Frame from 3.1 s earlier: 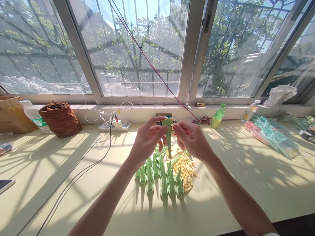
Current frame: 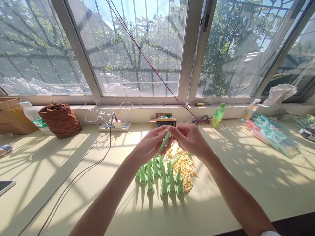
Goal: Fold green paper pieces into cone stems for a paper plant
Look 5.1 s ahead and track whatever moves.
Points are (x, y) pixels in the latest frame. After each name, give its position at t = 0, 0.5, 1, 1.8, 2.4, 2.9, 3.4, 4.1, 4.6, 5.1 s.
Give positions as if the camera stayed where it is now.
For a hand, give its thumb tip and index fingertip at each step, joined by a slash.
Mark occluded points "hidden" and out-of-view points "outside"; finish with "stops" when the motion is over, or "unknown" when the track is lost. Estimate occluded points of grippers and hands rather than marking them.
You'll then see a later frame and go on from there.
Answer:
green paper cone: (165, 141) (167, 140) (166, 140) (165, 139) (165, 138) (160, 134) (161, 139) (158, 135) (159, 134) (159, 133)
small yellow paper piece: hidden hidden hidden hidden hidden hidden hidden (173, 136) (176, 127) (176, 127)
left hand: (172, 131)/(176, 130) (173, 129)/(175, 126) (171, 129)/(174, 126) (170, 129)/(175, 127) (169, 128)/(175, 123) (165, 127)/(165, 122) (166, 132)/(165, 126) (164, 131)/(164, 123) (165, 126)/(163, 123) (168, 137)/(164, 122)
right hand: (168, 130)/(175, 141) (168, 127)/(175, 140) (167, 127)/(172, 140) (167, 127)/(173, 142) (168, 128)/(173, 141) (175, 142)/(175, 143) (173, 158)/(173, 154) (176, 138)/(176, 140) (180, 130)/(176, 130) (178, 129)/(176, 128)

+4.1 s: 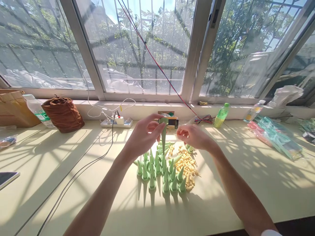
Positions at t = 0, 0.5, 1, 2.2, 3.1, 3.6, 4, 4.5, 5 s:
small yellow paper piece: (177, 134) (182, 125) (182, 125) (177, 126) stops
left hand: (170, 128)/(169, 120) (171, 124)/(169, 120) (174, 135)/(170, 119) (175, 135)/(172, 119) (176, 135)/(171, 120) (179, 135)/(171, 121) (177, 135)/(172, 120) stops
right hand: (179, 137)/(179, 138) (186, 128)/(182, 128) (185, 127)/(182, 126) (180, 127)/(179, 127) (179, 127)/(180, 130) (179, 127)/(179, 128) (180, 125)/(182, 134) (180, 125)/(183, 136) (180, 124)/(183, 137)

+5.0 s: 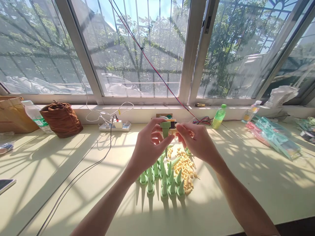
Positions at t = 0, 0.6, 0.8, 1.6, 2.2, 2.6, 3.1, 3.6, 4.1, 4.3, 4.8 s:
right hand: (176, 127)/(180, 140) (175, 128)/(178, 137) (173, 131)/(174, 131) (175, 128)/(178, 139) (174, 129)/(177, 136) (176, 127)/(174, 130) (174, 130)/(175, 133) (174, 129)/(176, 137) (173, 128)/(179, 138) (174, 127)/(181, 138) (174, 127)/(182, 138)

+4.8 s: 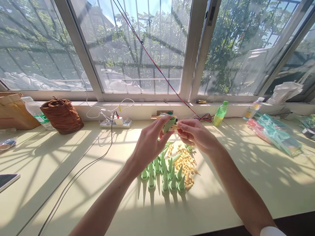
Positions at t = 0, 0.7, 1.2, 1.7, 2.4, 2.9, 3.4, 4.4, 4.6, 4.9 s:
green paper cone: (168, 126) (164, 131) (165, 135) (193, 146) (193, 148) stops
green paper cone: hidden hidden hidden hidden hidden hidden hidden (165, 125) (162, 126) (170, 120)
small yellow paper piece: (175, 127) (168, 121) (170, 122) hidden hidden hidden hidden hidden hidden hidden
left hand: (173, 132)/(172, 119) (166, 123)/(162, 123) (166, 121)/(166, 125) (175, 135)/(172, 140) (174, 135)/(174, 139) (174, 134)/(171, 138) (172, 134)/(171, 137) (162, 126)/(162, 122) (166, 129)/(165, 124) (167, 123)/(170, 125)
right hand: (176, 124)/(183, 135) (175, 127)/(177, 130) (175, 152)/(175, 140) (201, 138)/(201, 140) (196, 143)/(195, 147) (194, 142)/(194, 141) (164, 150)/(164, 146) (170, 126)/(165, 124) (169, 125)/(164, 123) (176, 119)/(171, 111)

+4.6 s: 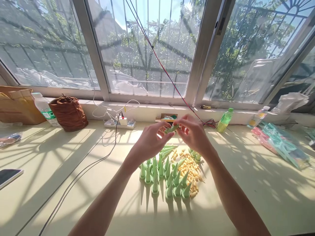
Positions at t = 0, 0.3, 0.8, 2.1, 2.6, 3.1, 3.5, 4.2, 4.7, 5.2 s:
green paper cone: (171, 130) (179, 124) (179, 127) (174, 124) (176, 126) (175, 130) (175, 130) (173, 128) (173, 126) (175, 127)
left hand: (176, 132)/(174, 128) (177, 127)/(179, 128) (176, 125)/(182, 128) (171, 126)/(176, 131) (174, 135)/(178, 132) (178, 142)/(178, 140) (178, 142)/(176, 140) (176, 140)/(174, 138) (179, 139)/(178, 140) (181, 140)/(181, 140)
right hand: (177, 129)/(173, 126) (186, 123)/(181, 115) (188, 117)/(185, 113) (186, 120)/(182, 110) (185, 122)/(180, 111) (186, 127)/(174, 120) (187, 128)/(173, 123) (191, 126)/(182, 117) (177, 149)/(174, 148) (177, 156)/(172, 154)

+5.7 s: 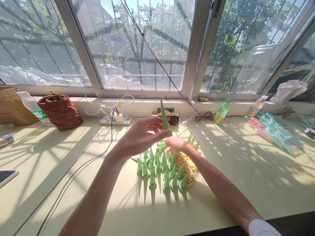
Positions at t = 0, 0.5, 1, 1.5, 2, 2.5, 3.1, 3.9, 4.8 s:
green paper cone: (164, 118) (164, 118) (164, 116) (165, 116) (164, 116) (168, 121) (165, 115) (173, 121) (167, 118)
left hand: (172, 133)/(171, 130) (170, 134)/(169, 131) (170, 131)/(173, 125) (172, 132)/(174, 123) (172, 130)/(173, 124) (169, 127)/(173, 122) (174, 130)/(174, 122) (176, 131)/(178, 126) (176, 132)/(178, 125)
right hand: (173, 149)/(168, 148) (170, 146)/(169, 147) (180, 121)/(177, 121) (178, 122)/(174, 118) (177, 122)/(175, 123) (175, 122)/(175, 123) (177, 123)/(176, 121) (177, 117)/(183, 130) (175, 127)/(177, 130)

